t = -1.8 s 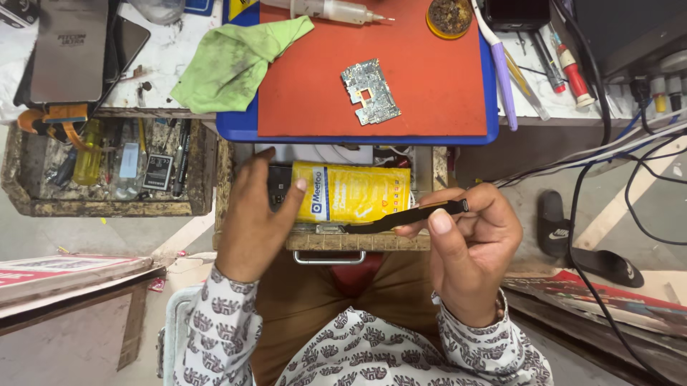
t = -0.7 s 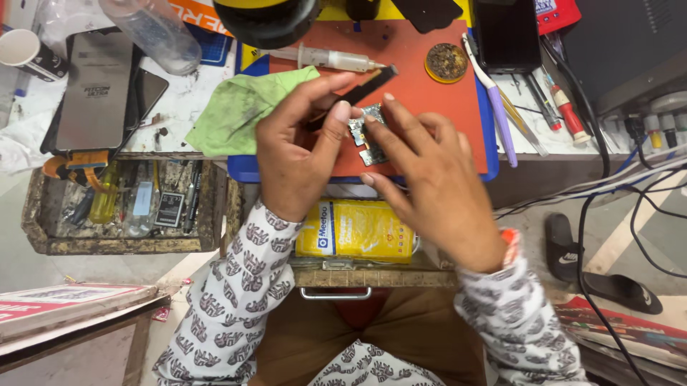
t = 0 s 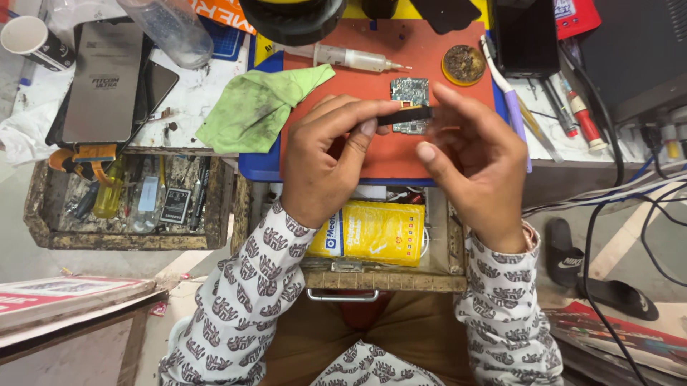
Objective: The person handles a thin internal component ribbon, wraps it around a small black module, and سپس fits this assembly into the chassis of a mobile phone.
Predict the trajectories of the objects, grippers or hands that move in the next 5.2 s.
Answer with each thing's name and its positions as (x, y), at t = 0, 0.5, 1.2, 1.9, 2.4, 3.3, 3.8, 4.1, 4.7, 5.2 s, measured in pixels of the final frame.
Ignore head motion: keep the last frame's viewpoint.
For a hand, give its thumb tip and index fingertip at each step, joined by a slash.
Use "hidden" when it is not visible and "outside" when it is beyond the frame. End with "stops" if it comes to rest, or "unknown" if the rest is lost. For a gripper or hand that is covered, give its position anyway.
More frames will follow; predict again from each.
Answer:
black flex ribbon cable: (389, 118) (401, 130) (407, 138) (381, 134) (400, 167) (402, 176) (403, 178) (403, 178) (415, 156) (411, 170)
left hand: (373, 121)/(394, 104) (385, 128)/(406, 116) (394, 134)/(411, 124) (370, 124)/(332, 74) (392, 142)/(387, 118) (403, 157)/(404, 127) (405, 162)/(406, 134) (405, 162)/(407, 136) (391, 138)/(380, 125) (416, 168)/(414, 162)
right hand: (418, 148)/(441, 91) (435, 145)/(462, 111) (432, 149)/(450, 125) (397, 165)/(413, 152) (382, 203)/(425, 149) (375, 225)/(397, 188) (378, 222)/(399, 189) (379, 220)/(399, 189) (431, 178)/(455, 157) (425, 167)/(441, 154)

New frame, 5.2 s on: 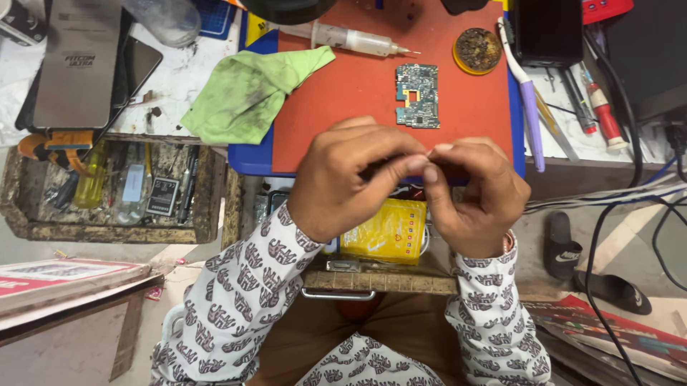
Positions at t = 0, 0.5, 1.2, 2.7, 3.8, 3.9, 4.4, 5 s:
black flex ribbon cable: (413, 164) (409, 135) (414, 143) (411, 148) hidden hidden hidden (380, 123)
phone circuit board: (418, 95) (418, 95) (418, 95) (430, 78) (438, 72) (437, 72) (444, 73) (439, 66)
purple and white toothbrush: (526, 90) (526, 90) (540, 83) (530, 51) stops
left hand: (419, 163)/(417, 156) (392, 145)/(405, 126) (406, 154)/(404, 143) (398, 167)/(402, 150) (395, 159)/(403, 139) (393, 158)/(403, 140) (393, 155)/(409, 122) (401, 163)/(418, 141)
right hand: (430, 161)/(447, 147) (566, 121)/(571, 104) (556, 99)/(557, 83) (451, 110)/(439, 81) (445, 110)/(453, 87) (446, 109)/(454, 92) (452, 113)/(461, 101) (419, 152)/(430, 130)

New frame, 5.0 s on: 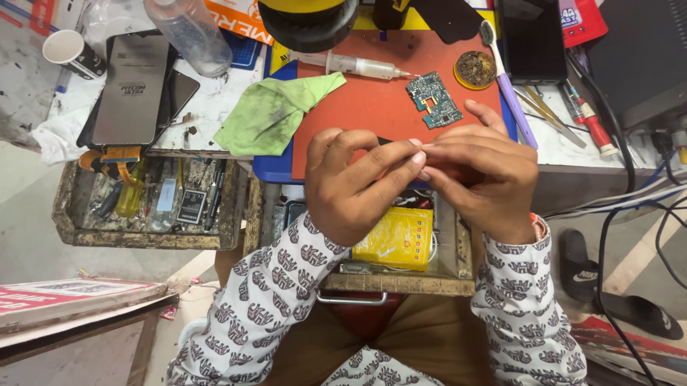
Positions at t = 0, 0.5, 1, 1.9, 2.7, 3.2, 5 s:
black flex ribbon cable: (386, 143) (387, 144) (410, 130) (418, 132) (419, 142) (393, 149) (404, 148)
left hand: (405, 173)/(418, 153) (406, 176)/(417, 153) (368, 137)/(365, 107) (396, 149)/(391, 118) (404, 157)/(400, 133) (394, 162)/(387, 137) outside
right hand: (419, 167)/(427, 148) (420, 167)/(431, 152) (451, 143)/(460, 137) (456, 138)/(464, 131) (415, 163)/(434, 105) (413, 148)/(420, 133) (415, 151)/(420, 138)

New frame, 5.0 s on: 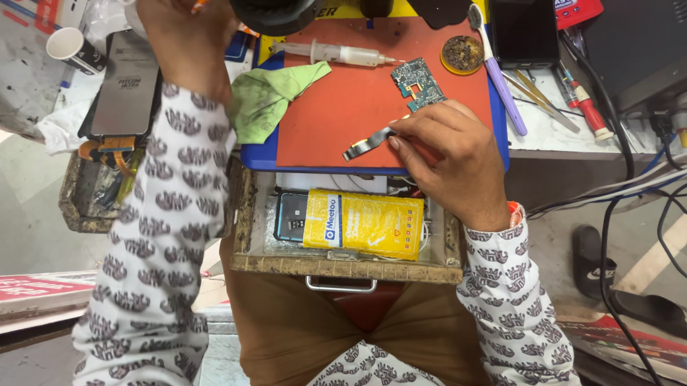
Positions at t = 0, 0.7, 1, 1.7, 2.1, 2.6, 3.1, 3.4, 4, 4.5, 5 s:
black flex ribbon cable: (381, 136) (378, 135) (372, 134) (370, 141) (389, 128) (416, 111) (427, 149) (432, 149) (414, 131) stops
orange flex ribbon cable: (200, 5) (350, 178) (353, 183) (350, 200) (359, 138) (382, 157) (391, 165) (387, 168) (392, 168) (401, 156) (407, 158)
left hand: outside (357, 139)/(343, 115) (359, 153)/(343, 134) (359, 160)/(356, 148) (356, 150)/(355, 131) (392, 109)/(384, 81) (394, 131)/(392, 105) (395, 135)/(389, 111) (396, 139)/(389, 111) (393, 138)/(400, 110) (393, 140)/(402, 113)
right hand: (392, 139)/(396, 126) (387, 150)/(382, 126) (383, 150)/(382, 136) (376, 158)/(376, 135) (366, 147)/(376, 130) (413, 117)/(424, 119) (410, 138)/(422, 128) (412, 137)/(425, 124) (417, 142)/(420, 130) (420, 141)/(423, 129) (420, 143)/(422, 135)

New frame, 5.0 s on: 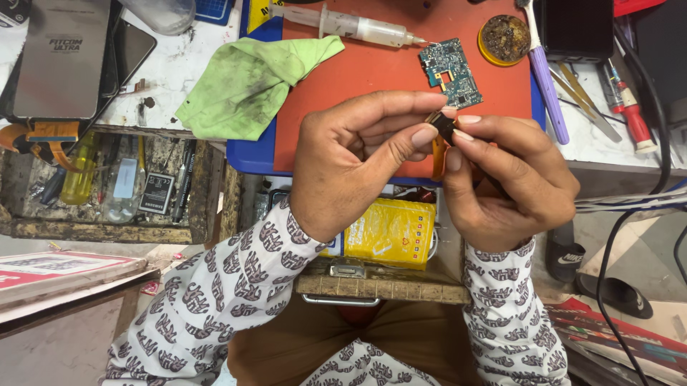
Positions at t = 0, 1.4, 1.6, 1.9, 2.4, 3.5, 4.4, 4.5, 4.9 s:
black flex ribbon cable: (447, 129) (444, 132) (445, 133) (444, 133) (445, 132) (531, 145) (488, 136) (474, 132) (465, 117)
orange flex ribbon cable: (438, 158) (438, 161) (438, 161) (438, 161) hidden (425, 133) (444, 160) (453, 147) (429, 145)
right hand: (454, 137)/(460, 129) (454, 143)/(460, 136) (453, 142)/(459, 135) (453, 142)/(460, 137) (452, 142)/(459, 137) (510, 131)/(520, 121) (473, 135)/(473, 138) (468, 138)/(471, 145) (450, 139)/(468, 138)

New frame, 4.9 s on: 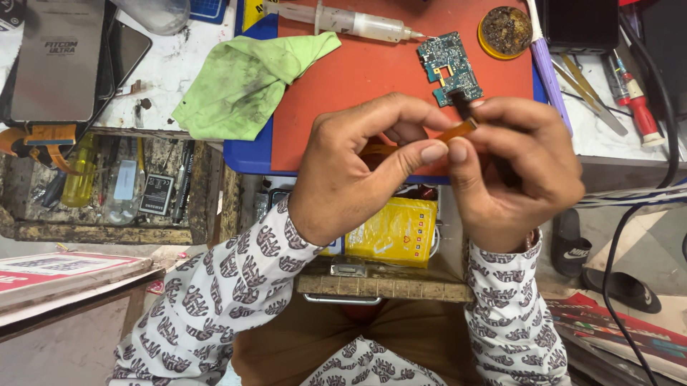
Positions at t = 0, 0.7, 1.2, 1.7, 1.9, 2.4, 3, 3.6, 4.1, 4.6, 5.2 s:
black flex ribbon cable: (466, 112) (482, 121) (457, 140) (453, 150) (450, 153) (448, 146) (432, 190) (442, 159) stops
orange flex ribbon cable: (429, 140) (413, 153) (423, 167) (423, 178) (415, 185) (436, 144) (415, 196) (416, 192) (413, 179) stops
left hand: (440, 149)/(444, 124) (420, 124)/(424, 114) (431, 143)/(432, 134) (438, 154)/(433, 142) (437, 153)/(434, 140) (435, 155)/(422, 157) (433, 165)/(420, 170) (431, 164)/(423, 166) (420, 151)/(400, 139) (423, 157)/(430, 129) (424, 155)/(426, 115)
right hand: (450, 133)/(468, 132) (482, 136)/(482, 128) (447, 154)/(468, 139) (435, 166)/(483, 117) (431, 170)/(472, 121) (454, 146)/(458, 152) (452, 153)/(451, 161) (442, 158)/(459, 137) (448, 147)/(463, 130) stops

